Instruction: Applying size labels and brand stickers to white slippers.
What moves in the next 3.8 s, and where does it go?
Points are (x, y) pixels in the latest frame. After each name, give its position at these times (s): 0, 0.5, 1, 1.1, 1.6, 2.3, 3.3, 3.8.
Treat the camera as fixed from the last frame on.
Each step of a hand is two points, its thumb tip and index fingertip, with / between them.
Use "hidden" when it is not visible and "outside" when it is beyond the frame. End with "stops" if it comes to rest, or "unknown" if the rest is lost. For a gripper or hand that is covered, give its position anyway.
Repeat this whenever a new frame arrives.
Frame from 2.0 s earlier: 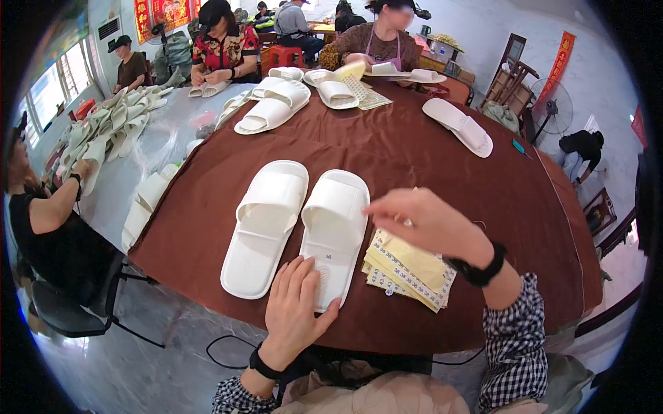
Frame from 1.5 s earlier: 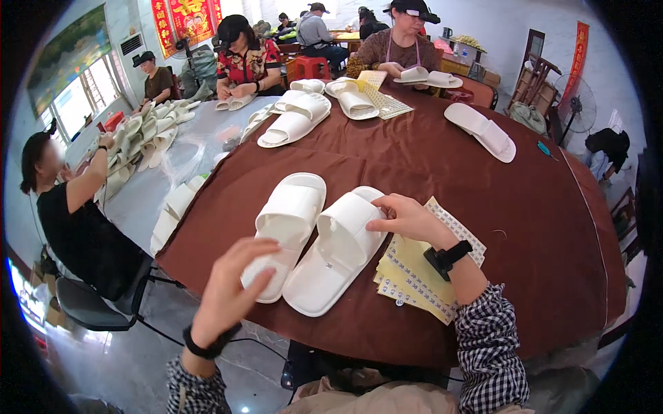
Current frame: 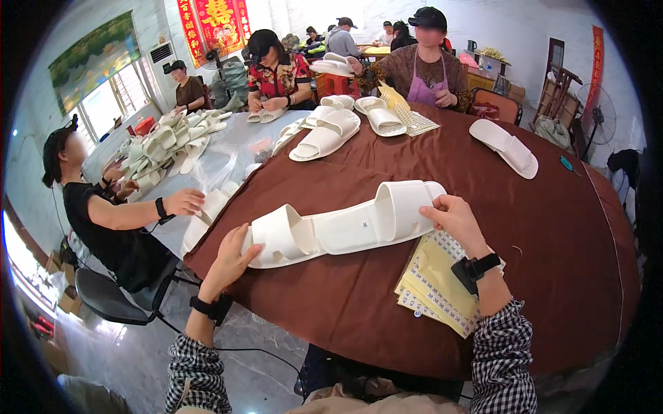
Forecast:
white slipper (first pair, left foot): (302, 236) (338, 245) (337, 243) (331, 240) (241, 212) (198, 230) (204, 223) (204, 223)
white slipper (first pair, right foot): (378, 219) (374, 231) (371, 232) (369, 228) (269, 196) (211, 213) (216, 206) (216, 206)
left hand: (259, 247)/(244, 223) (304, 268)/(280, 226) (303, 260)/(280, 218) (296, 252)/(274, 214) (202, 223)/(196, 213) (183, 240)/(179, 241) (289, 285)/(307, 243) (407, 322)/(433, 267)
right hand: (420, 210)/(428, 214) (409, 221)/(416, 228) (402, 235)/(406, 238) (400, 237)/(402, 237) (400, 251)/(392, 237) (395, 253)/(388, 241) (464, 248)/(467, 224) (451, 269)/(452, 235)

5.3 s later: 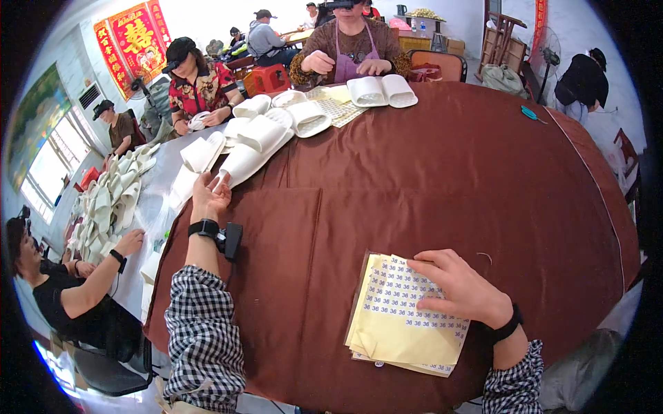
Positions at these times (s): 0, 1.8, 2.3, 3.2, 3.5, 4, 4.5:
white slipper (second pair, left foot): (245, 158) (250, 258) (239, 294) (255, 309) stops
white slipper (second pair, right foot): (265, 137) (326, 276) (368, 317) (328, 320) stops
left hand: (207, 171)/(216, 176) (216, 230)/(224, 222) (206, 227)/(219, 222) (231, 240)/(246, 225) (224, 245)/(236, 226) (334, 389)/(347, 345) (338, 383)/(345, 336)
right hand: (419, 308)/(412, 265) (386, 281)/(395, 273) (431, 207)/(420, 220) (343, 266)/(329, 230) (437, 290)/(427, 257) (420, 296)/(423, 248) (419, 303)/(435, 260)

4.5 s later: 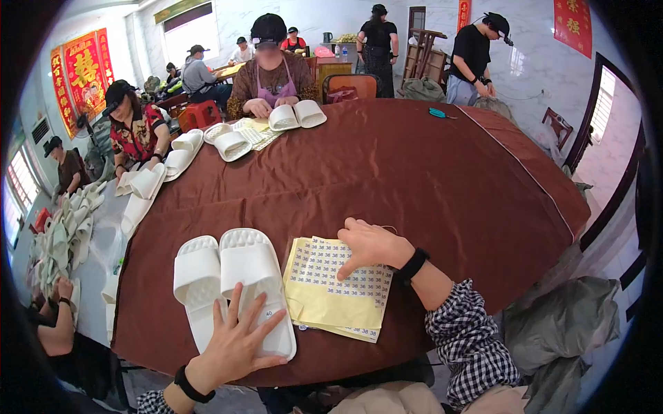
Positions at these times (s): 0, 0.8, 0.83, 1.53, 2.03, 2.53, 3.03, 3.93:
yellow sheet of size 36 stickers: (338, 283) (333, 269) (333, 269) (333, 269) (333, 269) (332, 262) (336, 263) (319, 195)
left hand: (287, 362)/(282, 316) (283, 332)/(287, 283) (289, 327)/(293, 280) (317, 315)/(320, 286) (328, 313)/(324, 281) (299, 278)/(296, 243) (313, 272)/(314, 232) (306, 243)/(312, 230)
right hand: (342, 280)/(350, 244) (337, 267)/(326, 230) (337, 267)/(326, 230) (364, 252)/(352, 232) (363, 239)/(363, 219) (362, 241)/(358, 220) (363, 241)/(356, 220) (374, 189)/(368, 188)

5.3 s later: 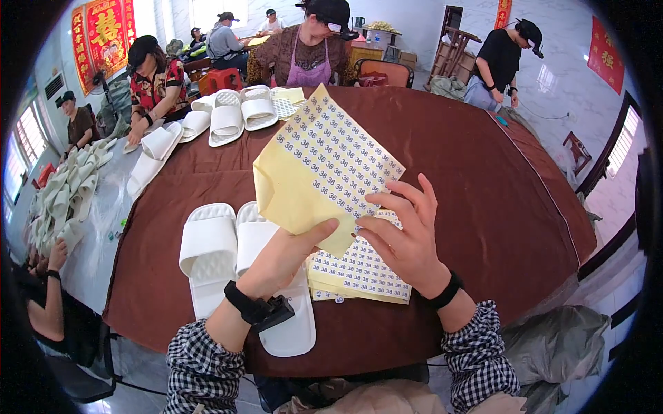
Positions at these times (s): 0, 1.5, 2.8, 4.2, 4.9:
yellow sheet of size 36 stickers: (325, 169) (331, 171) (372, 246) (372, 242) (364, 246)
small round size sticker: (358, 223) (360, 232) (409, 235) stops
left hand: (334, 223)/(335, 203) (337, 230)/(337, 217) (297, 195)/(296, 173) (298, 332)/(289, 295) (295, 334)/(292, 304)
right hand: (365, 232)/(365, 225) (366, 232)/(369, 227) (410, 231)/(412, 230) (414, 239)/(415, 233) (413, 240)/(415, 236)

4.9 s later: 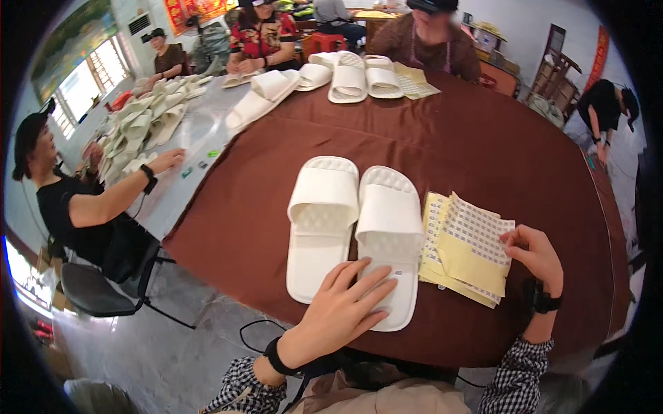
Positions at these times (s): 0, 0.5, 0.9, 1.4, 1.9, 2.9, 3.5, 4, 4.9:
small round size sticker: (504, 245) (512, 235) (449, 266) (413, 275) (406, 271) hidden hidden hidden (400, 276)
right hand: (508, 252)/(511, 249) (513, 240)/(517, 237) (453, 263)/(456, 256) (416, 273)/(419, 268) (411, 270)/(413, 266) (403, 275)/(404, 268) (402, 274)/(403, 266) (401, 273)/(403, 266) (403, 268)/(405, 260)

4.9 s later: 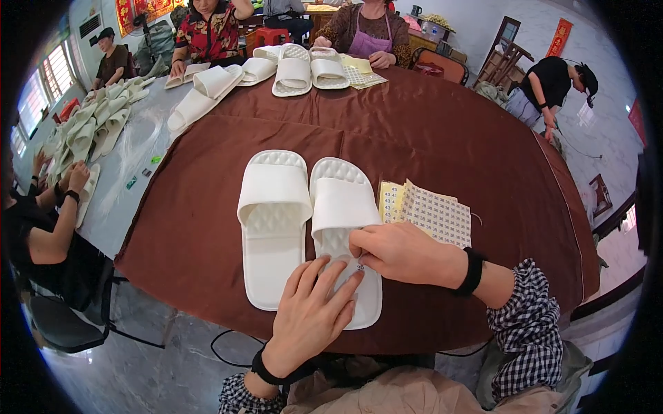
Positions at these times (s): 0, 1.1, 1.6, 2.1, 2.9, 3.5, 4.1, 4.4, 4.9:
right hand: (361, 259)/(363, 251) (385, 282)/(366, 269) (388, 283)/(369, 267) (384, 287)/(368, 268) (384, 286)/(368, 269) (393, 288)/(374, 274) (381, 285)/(367, 267) (383, 288)/(370, 272) (379, 283)/(366, 267)

